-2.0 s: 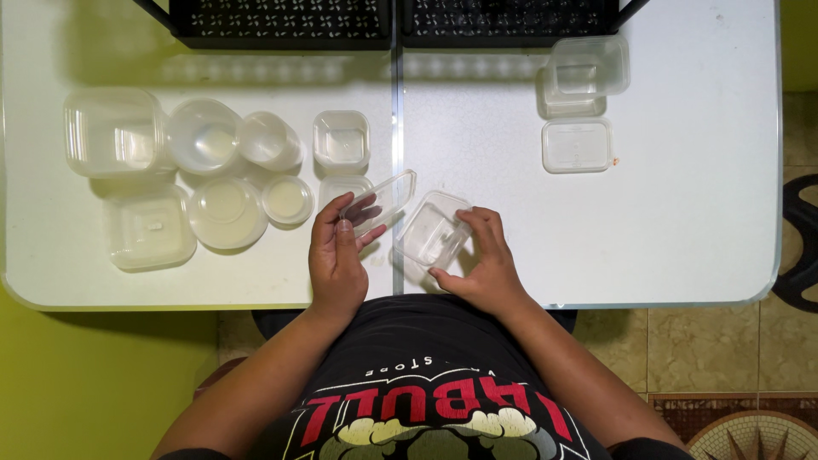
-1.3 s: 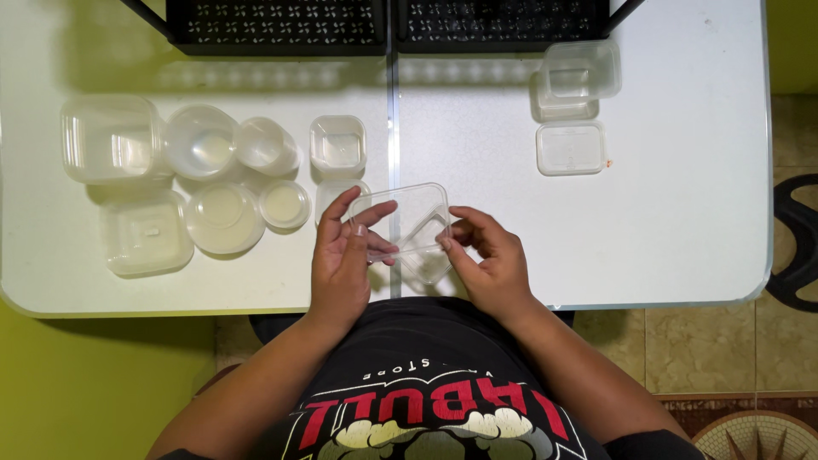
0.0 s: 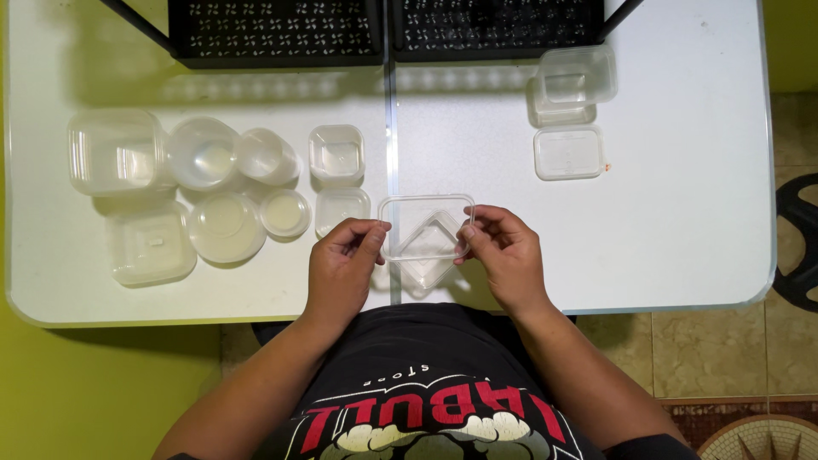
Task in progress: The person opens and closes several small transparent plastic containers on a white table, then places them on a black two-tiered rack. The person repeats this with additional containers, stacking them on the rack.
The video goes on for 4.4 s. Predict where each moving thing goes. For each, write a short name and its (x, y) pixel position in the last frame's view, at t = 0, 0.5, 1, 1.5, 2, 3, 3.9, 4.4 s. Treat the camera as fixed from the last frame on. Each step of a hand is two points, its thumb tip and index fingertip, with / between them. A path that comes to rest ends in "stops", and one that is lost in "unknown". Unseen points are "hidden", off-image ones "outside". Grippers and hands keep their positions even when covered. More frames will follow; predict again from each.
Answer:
clear rectangular plastic lid: (426, 227) (504, 184) (566, 140) (574, 125) (573, 126) (570, 146) stops
clear rectangular plastic container: (428, 254) (428, 254) (428, 254) (428, 254) (428, 254) (428, 254) (425, 245) (415, 216)
left hand: (383, 232)/(391, 228) (463, 185)/(473, 172) (542, 155)/(538, 128) (552, 124)/(551, 102) (554, 124)/(548, 101) (478, 181)/(473, 151) (389, 262)/(387, 252) (371, 250)/(366, 209)
right hand: (470, 231)/(464, 215) (566, 207)/(560, 184) (618, 153)/(616, 149) (630, 131)/(629, 126) (621, 135)/(628, 125) (549, 194)/(550, 178) (457, 238)/(457, 242) (446, 249)/(448, 226)

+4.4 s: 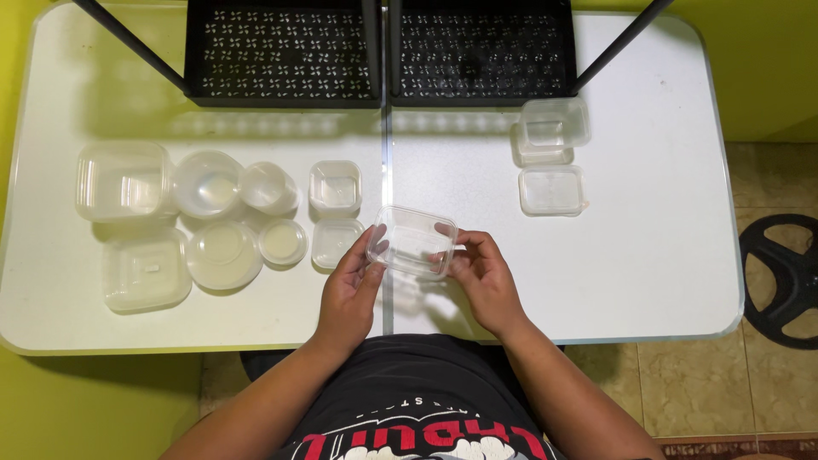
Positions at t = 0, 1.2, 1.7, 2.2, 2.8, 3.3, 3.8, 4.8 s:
clear rectangular plastic container: (413, 243) (418, 257) (412, 247) (419, 247) (434, 218) (532, 165) (588, 105) (581, 103)
left hand: (380, 265)/(375, 228) (385, 280)/(378, 241) (391, 276)/(373, 252) (397, 280)/(381, 252) (403, 236)/(403, 217) (517, 165)/(515, 154) (584, 113)/(576, 95) (575, 100)/(562, 89)
right hand: (449, 264)/(450, 244) (444, 277)/(449, 238) (451, 268)/(450, 234) (457, 246)/(444, 233) (477, 243)/(475, 205) (598, 172)/(587, 153) (654, 111)/(652, 95) (637, 96)/(634, 84)

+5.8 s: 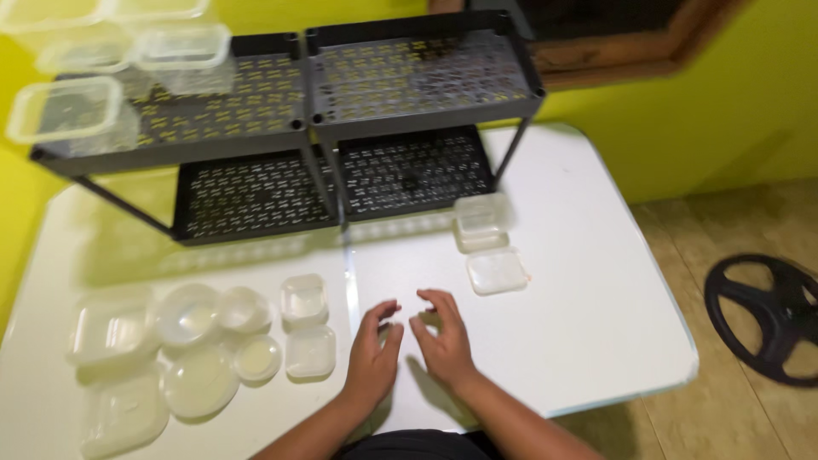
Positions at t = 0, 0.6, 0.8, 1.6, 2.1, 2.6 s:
left hand: (398, 328)/(392, 303) (361, 372)/(355, 331) (362, 378)/(354, 328) (313, 391)/(289, 330) (166, 256)/(59, 189) (155, 98)/(113, 18)
right hand: (414, 321)/(419, 295) (381, 348)/(380, 319) (381, 351)/(378, 321) (362, 342)/(357, 299) (181, 240)/(146, 160) (187, 49)/outside

